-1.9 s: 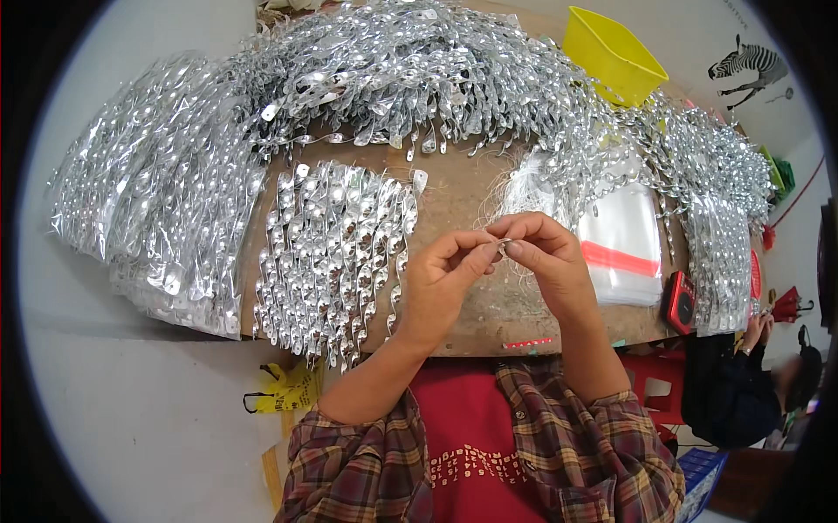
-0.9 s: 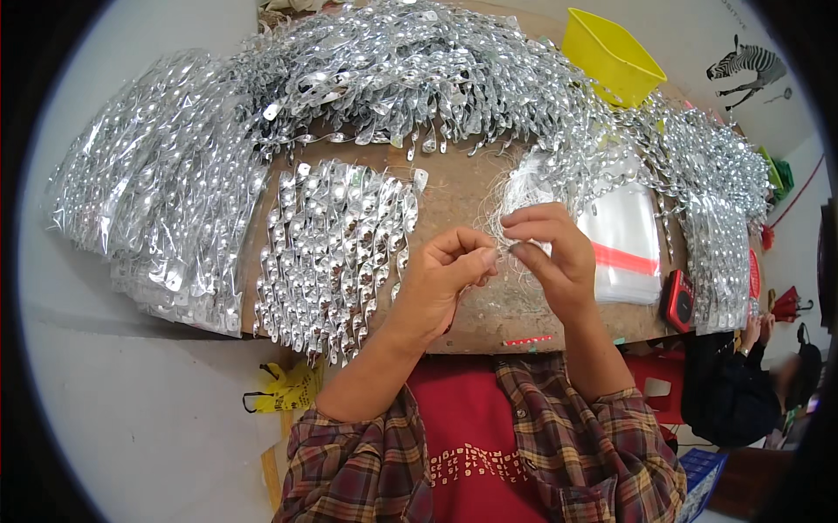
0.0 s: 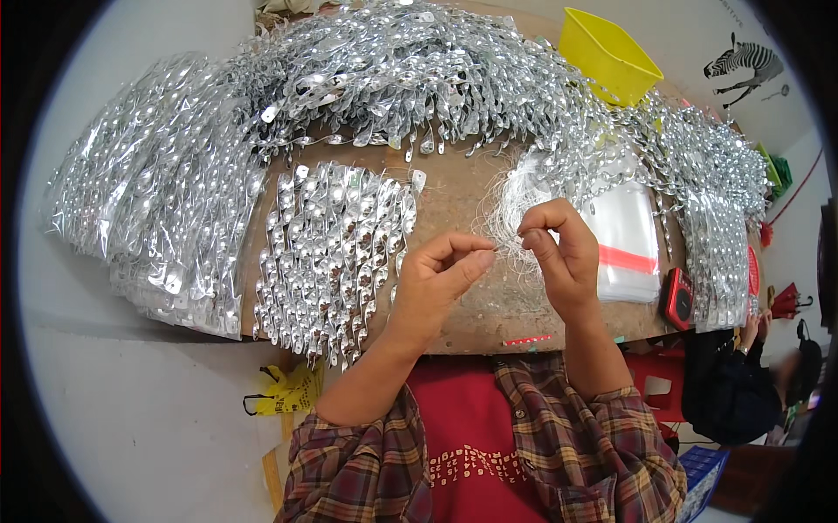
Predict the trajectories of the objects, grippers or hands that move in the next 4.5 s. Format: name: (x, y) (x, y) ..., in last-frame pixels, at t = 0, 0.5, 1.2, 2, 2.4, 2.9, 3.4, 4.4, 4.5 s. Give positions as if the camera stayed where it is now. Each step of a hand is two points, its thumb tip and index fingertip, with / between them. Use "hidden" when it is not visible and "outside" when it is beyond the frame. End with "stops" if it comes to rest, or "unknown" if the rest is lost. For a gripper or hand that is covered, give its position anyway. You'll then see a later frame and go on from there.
silver spiral rod: hidden hidden (505, 301) (348, 264) (340, 266) hidden hidden (368, 251) (368, 251)
silver spiral rod: hidden hidden hidden hidden hidden (470, 214) (421, 285) (455, 282) (454, 282)
thin white string: (508, 243) (501, 251) (554, 226) hidden hidden hidden hidden hidden hidden
left hand: (487, 258)/(487, 250) (476, 251)/(483, 244) (506, 304)/(521, 275) (357, 195)/(350, 179) (346, 206)/(340, 186) (467, 200)/(484, 186) (400, 212)/(416, 213) (495, 248)/(492, 248) (492, 247)/(489, 247)
right hand: (530, 232)/(528, 231) (494, 260)/(492, 230) (596, 162)/(591, 161) (475, 144)/(472, 126) (482, 144)/(468, 119) (530, 263)/(515, 237) (484, 241)/(485, 243) (540, 204)/(535, 207) (543, 202)/(539, 205)

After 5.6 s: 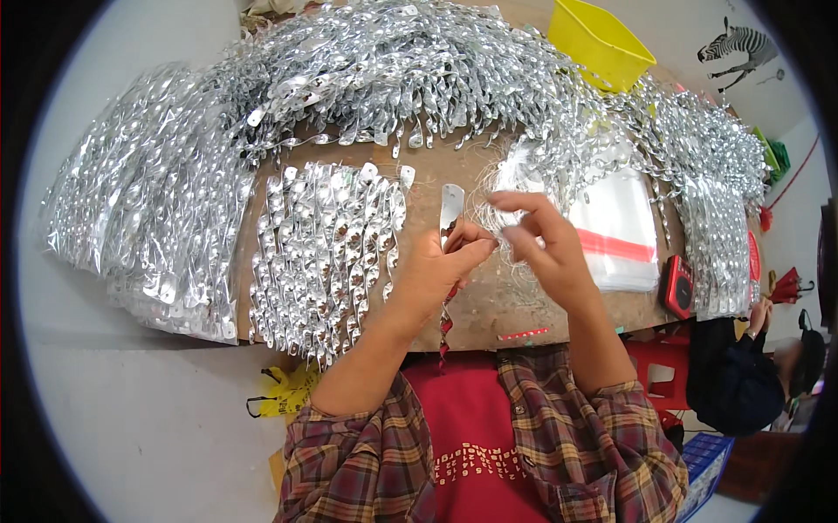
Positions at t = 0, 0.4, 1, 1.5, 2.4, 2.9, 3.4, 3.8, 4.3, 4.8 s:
silver spiral rod: (448, 281) (448, 279) (464, 278) (472, 277) (478, 281) (486, 277) (467, 262) (456, 279) (465, 296) (461, 292)
thin white string: (498, 235) (498, 232) (508, 206) (511, 211) (511, 225) (513, 204) (534, 215) (527, 220) (512, 233) (496, 234)
left hand: (489, 245)/(490, 248) (479, 238)/(487, 227) (485, 243)/(497, 214) (502, 254)/(503, 227) (494, 235)/(501, 229) (509, 232)/(508, 204) (490, 264)/(491, 238) (474, 285)/(476, 252) (500, 268)/(503, 242) (485, 246)/(485, 242)
right hand: (511, 230)/(507, 212) (516, 233)/(514, 228) (525, 214)/(523, 214) (522, 217)/(522, 216) (525, 220)/(520, 219) (522, 211)/(515, 212) (580, 182)/(572, 183) (579, 179)/(570, 179) (524, 217)/(518, 216) (514, 235)/(511, 219)

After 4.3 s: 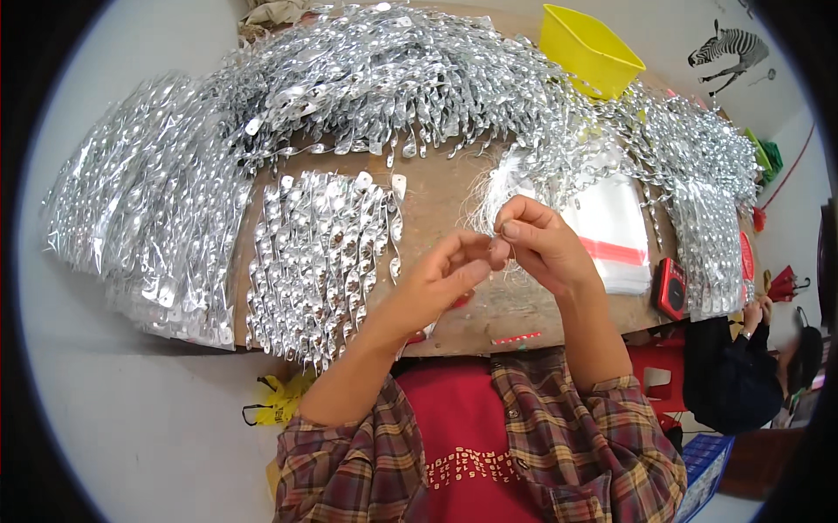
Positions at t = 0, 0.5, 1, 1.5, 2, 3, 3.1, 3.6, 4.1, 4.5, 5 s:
silver spiral rod: (456, 301) (451, 297) (447, 293) hidden hidden (448, 299) (447, 298) (437, 293) (439, 293) (436, 293) hidden
thin white string: (499, 238) (484, 240) (478, 240) (477, 238) (464, 238) (474, 245) (468, 243) (471, 241) (473, 241) (471, 241) (466, 243)
left hand: (489, 273)/(491, 247) (474, 252)/(474, 248) (462, 247)/(470, 240) (465, 249)/(468, 247) (459, 249)/(457, 246) (471, 258)/(474, 258) (470, 259)/(473, 258) (457, 249)/(460, 249) (461, 248)/(466, 245) (457, 244)/(460, 244) (464, 253)/(465, 254)
right hand: (511, 222)/(504, 222) (501, 240)/(498, 225) (490, 243)/(490, 238) (492, 242)/(489, 237) (475, 244)/(478, 232) (477, 236)/(475, 238) (472, 233)/(467, 236) (485, 242)/(482, 239) (483, 245)/(481, 240) (482, 247)/(481, 243) (476, 245)/(477, 236)

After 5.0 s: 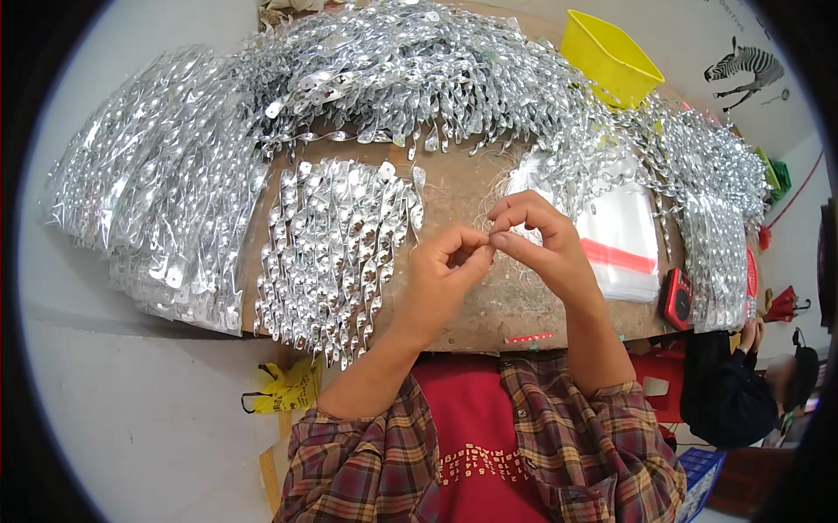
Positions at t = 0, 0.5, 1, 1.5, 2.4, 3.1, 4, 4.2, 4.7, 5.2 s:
silver spiral rod: hidden hidden hidden hidden hidden hidden hidden (407, 123) (402, 212) (412, 271)
thin white string: (491, 239) (491, 242) (495, 245) (515, 238) (540, 214) hidden hidden hidden hidden hidden
left hand: (489, 249)/(489, 250) (481, 242)/(486, 241) (481, 243)/(485, 242) (490, 253)/(492, 246) (485, 268)/(494, 249) (412, 199)/(407, 178) (434, 255)/(433, 235) (423, 233)/(422, 215) (356, 174)/(367, 149) (404, 211)/(416, 194)
right hand: (502, 241)/(502, 233) (506, 244)/(504, 239) (503, 248)/(502, 237) (530, 226)/(528, 222) (567, 174)/(564, 169) (505, 199)/(501, 197) (460, 111)/(456, 95) (476, 164)/(477, 154) (489, 295)/(479, 290) (497, 216)/(498, 214)

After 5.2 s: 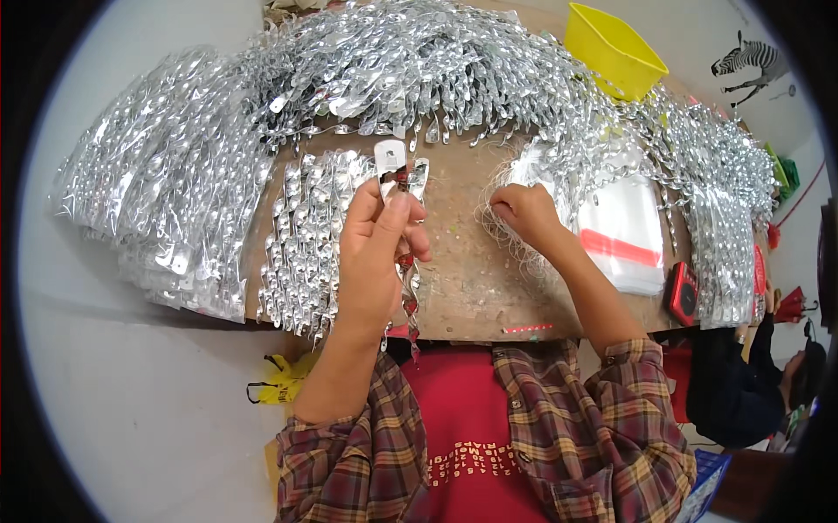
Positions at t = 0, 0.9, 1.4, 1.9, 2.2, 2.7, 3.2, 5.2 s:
silver spiral rod: (405, 255) (446, 264) (441, 259) (452, 260) (450, 261) (444, 259) (454, 259) (478, 261)
thin white string: (492, 208) (490, 225) (507, 215) (497, 228) (515, 223) (512, 215) (513, 220) (509, 198)
left hand: (396, 197)/(409, 181) (485, 230)/(486, 231) (470, 220)/(471, 224) (491, 226)/(491, 230) (487, 232)/(489, 231) (478, 226)/(478, 229) (488, 230)/(492, 228) (497, 209)/(503, 210)
right hand: (498, 206)/(499, 205) (496, 222)/(499, 227) (541, 211)/(539, 216) (509, 233)/(507, 229) (545, 218)/(543, 215) (558, 205)/(555, 200) (522, 227)/(521, 223) (529, 214)/(524, 208)

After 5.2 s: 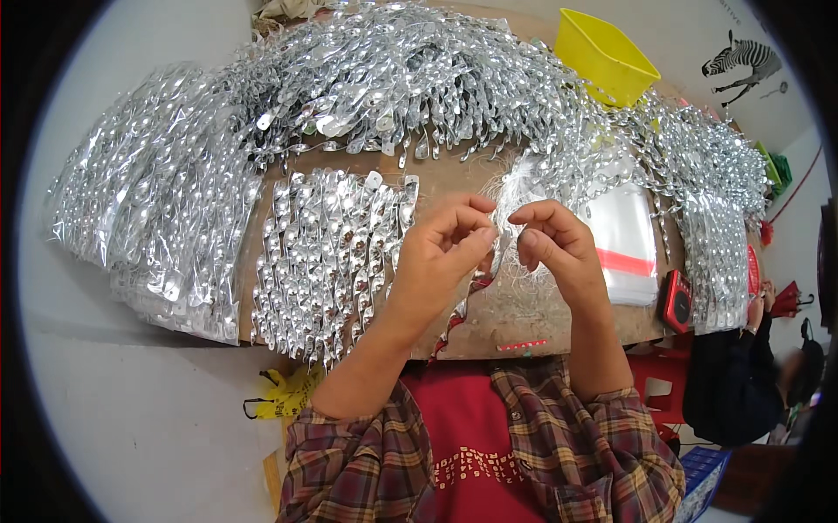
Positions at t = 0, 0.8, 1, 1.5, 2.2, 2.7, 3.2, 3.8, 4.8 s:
thin white string: (503, 221) (527, 225) (525, 226) (512, 247) (510, 247) (499, 246) (494, 242) (484, 244) (498, 260)
left hand: (490, 234)/(496, 235) (496, 272)/(491, 265) (483, 281)/(478, 275) (485, 298)/(487, 270) (492, 265)/(493, 264) (491, 256)/(492, 253) (477, 251)/(483, 243) (477, 256)/(479, 251) (483, 261)/(484, 259)
right hand: (524, 236)/(518, 230) (557, 197)/(552, 197) (564, 193)/(560, 193) (538, 211)/(534, 213) (528, 231)/(520, 220) (514, 249)/(512, 241) (505, 247)/(501, 240) (495, 250)/(497, 237) (506, 263)/(502, 254)

